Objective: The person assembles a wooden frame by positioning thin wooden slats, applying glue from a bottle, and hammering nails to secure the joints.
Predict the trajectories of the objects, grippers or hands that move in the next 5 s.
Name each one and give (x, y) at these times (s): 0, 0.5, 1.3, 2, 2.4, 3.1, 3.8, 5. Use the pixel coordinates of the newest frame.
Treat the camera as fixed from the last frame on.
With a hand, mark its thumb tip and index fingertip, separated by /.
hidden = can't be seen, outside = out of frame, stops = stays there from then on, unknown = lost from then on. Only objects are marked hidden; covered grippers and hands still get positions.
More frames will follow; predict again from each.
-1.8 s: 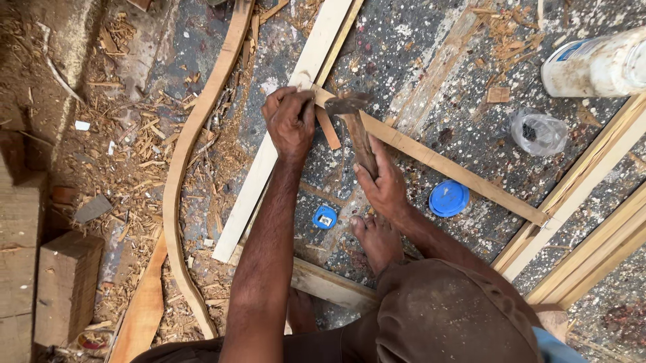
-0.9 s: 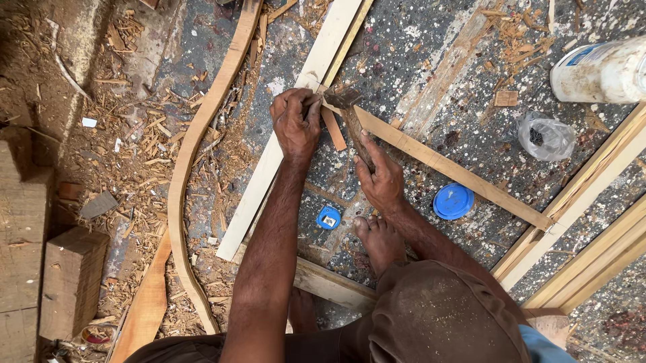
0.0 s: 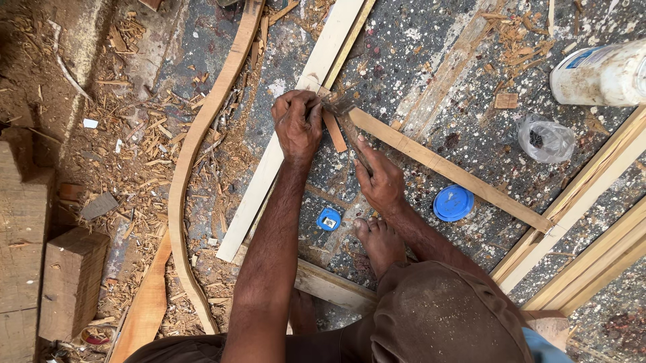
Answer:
wooden-handled hammer: (352, 135) (358, 135) (365, 141) (352, 128) (357, 133) (364, 133) (368, 117) (357, 119)
left hand: (319, 104)/(313, 97) (319, 104)/(312, 96) (314, 123)/(281, 93) stops
right hand: (357, 162)/(360, 140) (360, 158)/(363, 137) (362, 164)/(371, 144) (356, 150)/(361, 128) (356, 149)/(359, 127) (357, 152)/(362, 133) (363, 141)/(363, 117) (367, 145)/(358, 121)

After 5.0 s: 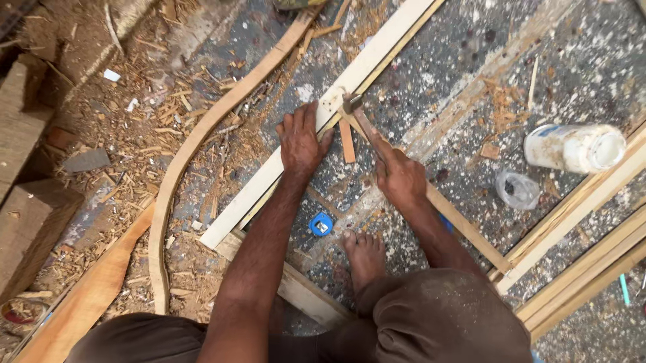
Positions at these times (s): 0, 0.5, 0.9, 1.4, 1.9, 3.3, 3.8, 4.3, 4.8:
wooden-handled hammer: (373, 136) (376, 180) (402, 221) (402, 221) (402, 221) (387, 208) (379, 209) (390, 197) (396, 169)
left hand: (332, 132)/(313, 100) (327, 131)/(305, 99) (342, 129)/(324, 101) (335, 127)/(321, 102) (334, 127)/(323, 103) (338, 102)/(336, 96) stops
right hand: (381, 162)/(379, 137) (381, 205)/(386, 177) (466, 214)/(464, 228) (522, 198)/(515, 200) (531, 198)/(532, 196) (400, 225)/(402, 210) (387, 235)/(392, 221) (392, 225)/(403, 207) (392, 200)/(406, 180)

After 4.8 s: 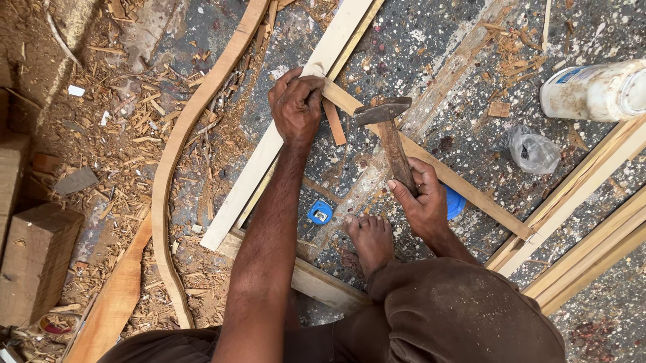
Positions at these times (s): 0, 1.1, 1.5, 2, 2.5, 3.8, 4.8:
wooden-handled hammer: (394, 147) (366, 106) (358, 106) (359, 100) (360, 105) (365, 104) (362, 92)
left hand: (322, 84)/(321, 81) (322, 89)/(310, 62) (318, 90)/(308, 62) (322, 94)/(303, 64) (317, 103)/(297, 74) stops
right hand: (393, 184)/(405, 160) (381, 136)/(382, 112) (378, 136)/(375, 119) (381, 138)/(381, 121) (378, 127)/(378, 113) (382, 127)/(379, 113) (382, 123)/(379, 113)

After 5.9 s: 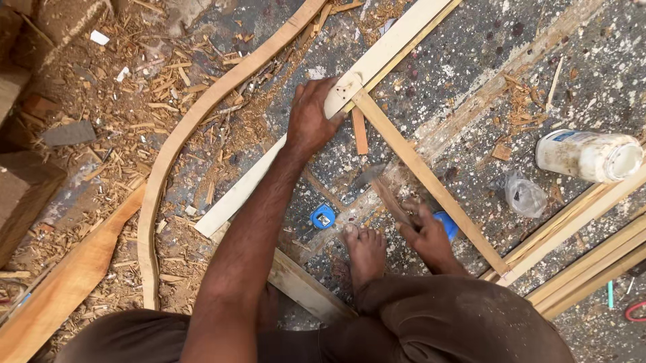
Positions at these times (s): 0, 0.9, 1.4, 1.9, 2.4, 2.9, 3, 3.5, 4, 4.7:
wooden-handled hammer: (391, 202) (441, 230) (469, 245) (469, 245) (469, 245) (469, 245) (469, 245) (469, 245) (469, 245) (462, 238)
short reddish wood strip: (359, 132) (395, 175) (505, 289) (498, 275) (494, 266) (499, 274) (499, 275) (524, 280) stops
wooden slat frame: (429, 182) (443, 186) (449, 195) (449, 195) (464, 203) (490, 222) (499, 227) (534, 247) (645, 271) (645, 271)
left hand: (344, 117)/(332, 77) (339, 143)/(324, 110) (415, 178)/(418, 166) (468, 284)/(461, 262) (463, 270)/(461, 253) (468, 274)/(466, 256) (465, 276)/(466, 257) (485, 272)/(485, 262) (509, 169)/(510, 168) (505, 164)/(496, 158)
right hand: (399, 224)/(404, 203) (390, 206)/(398, 181) (466, 298)/(486, 290) (455, 291)/(486, 300) (442, 300)/(470, 305) (434, 301)/(459, 304) (435, 300)/(460, 304) (430, 295)/(453, 301) (449, 278)/(458, 270) (406, 232)/(416, 220)

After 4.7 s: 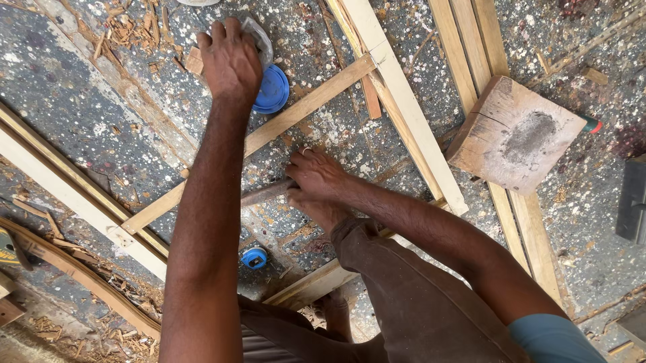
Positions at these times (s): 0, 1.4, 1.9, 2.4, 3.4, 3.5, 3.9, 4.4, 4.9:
wooden-handled hammer: (260, 195) (292, 185) stops
white glue bottle: hidden hidden hidden outside (252, 152) (254, 154) (257, 147) stops
left hand: (244, 42)/(242, 46) (295, 109)/(295, 96) (251, 114)/(257, 109) (264, 142)/(213, 114) (279, 179)/(245, 134) (283, 178)/(244, 134) (279, 170)/(230, 133) (283, 172)/(232, 134) (281, 175)/(231, 136)
right hand: (291, 194)/(291, 172) (393, 94)/(368, 54) (306, 22)/outside outside (313, 142)/(322, 129) (314, 141)/(308, 126) (409, 70)/(384, 41) (417, 68)/(388, 39) (407, 60)/(383, 38)

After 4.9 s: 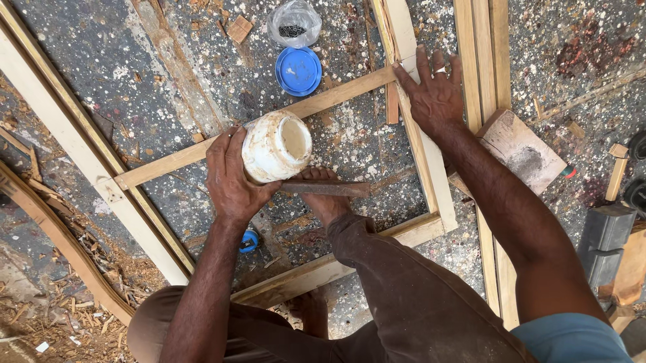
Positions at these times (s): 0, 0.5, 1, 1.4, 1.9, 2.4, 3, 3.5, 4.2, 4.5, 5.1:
wooden-handled hammer: (308, 187) (308, 187) (308, 187) (308, 187) (308, 187) (308, 187) (308, 187) (308, 187) (274, 214) (306, 221) (434, 218)
white glue bottle: (276, 147) (271, 150) (269, 150) (268, 149) (264, 149) (259, 151) (261, 154) (265, 153) (368, 155) (358, 170) (359, 169)
left hand: (282, 179)/(242, 132) (276, 179)/(237, 134) (277, 176)/(234, 134) (275, 179)/(234, 135) (272, 177)/(229, 137) (273, 180)/(222, 139) (274, 179)/(225, 138) (278, 182)/(230, 137) (357, 187)/(350, 129) (345, 203)/(342, 135) (382, 82)/(387, 78)
right hand: (415, 89)/(396, 65) (439, 80)/(416, 57) (423, 95)/(405, 69) (412, 75)/(404, 58) (423, 92)/(408, 70) (446, 101)/(419, 78) (433, 103)/(414, 78) (430, 107)/(406, 91) (329, 227)/(316, 201) (326, 227)/(312, 201) (436, 252)/(436, 227)

